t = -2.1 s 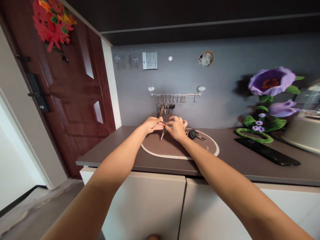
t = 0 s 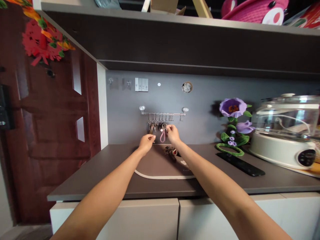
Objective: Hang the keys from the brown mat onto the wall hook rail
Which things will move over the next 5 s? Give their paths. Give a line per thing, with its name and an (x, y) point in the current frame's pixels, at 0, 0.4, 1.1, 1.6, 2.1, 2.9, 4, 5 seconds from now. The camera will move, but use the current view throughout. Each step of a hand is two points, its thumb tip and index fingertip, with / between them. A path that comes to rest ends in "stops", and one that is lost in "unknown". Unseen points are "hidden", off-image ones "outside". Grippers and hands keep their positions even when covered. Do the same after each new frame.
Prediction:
keys with pink loop strap: (163, 133) (166, 128) stops
keys with brown leather tag: (170, 151) (170, 151) (170, 151) (170, 151) (170, 151) (169, 154) (163, 150) (165, 145)
left hand: (155, 136)/(156, 138) (157, 139)/(159, 141) (158, 142)/(159, 144) (160, 146)/(161, 146) (166, 153)/(163, 154) (162, 152)/(160, 155) (153, 133)/(154, 136) (156, 131)/(159, 133)
right hand: (167, 126)/(166, 128) (171, 120)/(169, 121) (169, 123)/(168, 124) (170, 127)/(168, 125) (175, 135)/(173, 133) (176, 139)/(174, 138) (173, 142)/(170, 141) (167, 143)/(165, 141)

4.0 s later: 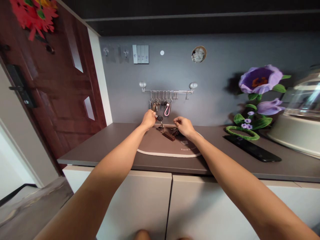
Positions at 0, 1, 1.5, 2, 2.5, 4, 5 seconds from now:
keys with brown leather tag: (165, 129) (166, 124) (168, 127) (175, 125) (176, 120) (172, 110) (174, 111)
left hand: (154, 113)/(155, 116) (157, 110)/(161, 112) (158, 110)/(160, 112) (168, 118)/(167, 121) (170, 119)/(170, 123) (165, 117)/(165, 121) (166, 124)/(168, 125)
right hand: (176, 123)/(172, 121) (168, 122)/(166, 120) (170, 118)/(170, 119) (179, 113)/(177, 114) (180, 108)/(179, 110) (177, 99)/(176, 100) (176, 105)/(177, 103)

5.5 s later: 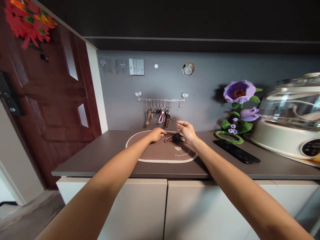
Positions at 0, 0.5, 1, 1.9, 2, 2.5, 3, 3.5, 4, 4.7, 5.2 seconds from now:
black-headed key on ring: hidden (166, 135) (166, 135) (159, 135) (159, 135) (161, 130) (164, 129) (166, 129) (167, 130) (168, 131) (172, 130)
key bunch with dark green car fob: (176, 138) (176, 138) (176, 138) (176, 138) (176, 138) (170, 140) stops
left hand: (163, 135)/(167, 135) (166, 136)/(170, 135) (158, 137)/(161, 136) (155, 136)/(154, 137) (155, 134)/(154, 136) (157, 125)/(157, 126) (156, 121)/(161, 122) (157, 118)/(163, 118) (162, 119)/(165, 121) (161, 120)/(163, 121) (160, 122)/(161, 123)
right hand: (178, 125)/(177, 122) (182, 127)/(182, 125) (180, 129)/(180, 126) (172, 132)/(171, 131) (171, 133)/(170, 132) (170, 133)/(169, 131) (171, 131)/(170, 127) (170, 130)/(168, 125) (170, 130)/(170, 127) (170, 128)/(169, 128) (176, 122)/(174, 124)

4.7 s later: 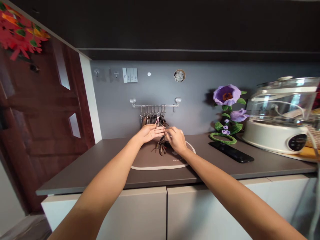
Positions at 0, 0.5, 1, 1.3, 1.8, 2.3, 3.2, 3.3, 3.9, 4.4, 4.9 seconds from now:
black-headed key on ring: (164, 135) (168, 134) (169, 127) (168, 122) (165, 119) (165, 119) stops
left hand: (157, 125)/(158, 126) (156, 127)/(157, 128) (161, 130)/(162, 131) (160, 129)/(161, 130) (156, 127)/(157, 129) (156, 127)/(156, 129) (156, 129)/(157, 129) (156, 130)/(158, 129) (160, 138)/(160, 139) (159, 142)/(158, 145) (157, 137)/(157, 139)
right hand: (166, 132)/(165, 132) (171, 126)/(170, 128) (170, 117)/(170, 119) (169, 112)/(168, 114) (167, 109)/(166, 111) (167, 111)/(165, 113) (167, 116)/(168, 112) (166, 116)/(167, 112) (167, 136)/(165, 134) (167, 139)/(164, 139) (167, 139)/(164, 139)

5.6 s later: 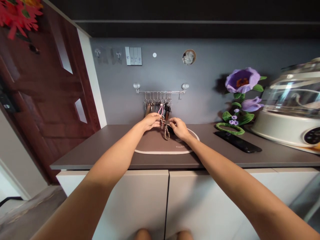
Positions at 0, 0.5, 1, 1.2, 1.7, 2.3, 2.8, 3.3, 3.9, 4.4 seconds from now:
key bunch with dark green car fob: (167, 129) (168, 128) (168, 128) (167, 126) (170, 125) (175, 116) (177, 107) (175, 107) (174, 109) (173, 110)
left hand: (162, 116)/(161, 117) (164, 113)/(163, 113) (164, 113)/(163, 114) (164, 114)/(163, 115) (168, 117)/(167, 118) (165, 112)/(166, 114) (164, 112)/(165, 114) (162, 112)/(163, 114) (162, 114)/(163, 115) (165, 117)/(166, 117)
right hand: (171, 123)/(168, 121) (169, 121)/(167, 121) (170, 118)/(169, 120) (171, 116)/(170, 118) (174, 114)/(174, 116) (179, 103)/(179, 106) (179, 96)/(178, 99) (176, 96)/(175, 97) (175, 99)/(174, 101) (177, 102)/(176, 101)

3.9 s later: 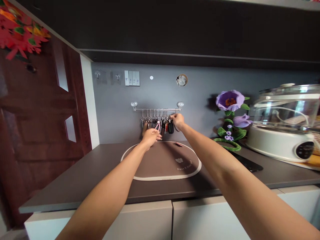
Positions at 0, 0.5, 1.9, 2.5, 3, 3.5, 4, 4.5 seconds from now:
key with red tag: (179, 145) (179, 145) (172, 144) (169, 143) (169, 143) (167, 145) (167, 145) (171, 140)
left hand: (159, 132)/(160, 133) (162, 135)/(163, 135) (165, 145)/(167, 144) (167, 144)/(166, 145) (165, 140)/(166, 143) (164, 138)/(165, 140) (165, 138)/(166, 140) (166, 135)/(166, 137)
right hand: (171, 116)/(170, 118) (173, 119)/(172, 118) (174, 142)/(172, 144) (171, 138)/(168, 139) (172, 138)/(170, 140) (168, 142)/(168, 142) (168, 141)/(167, 142) (171, 137)/(171, 139)

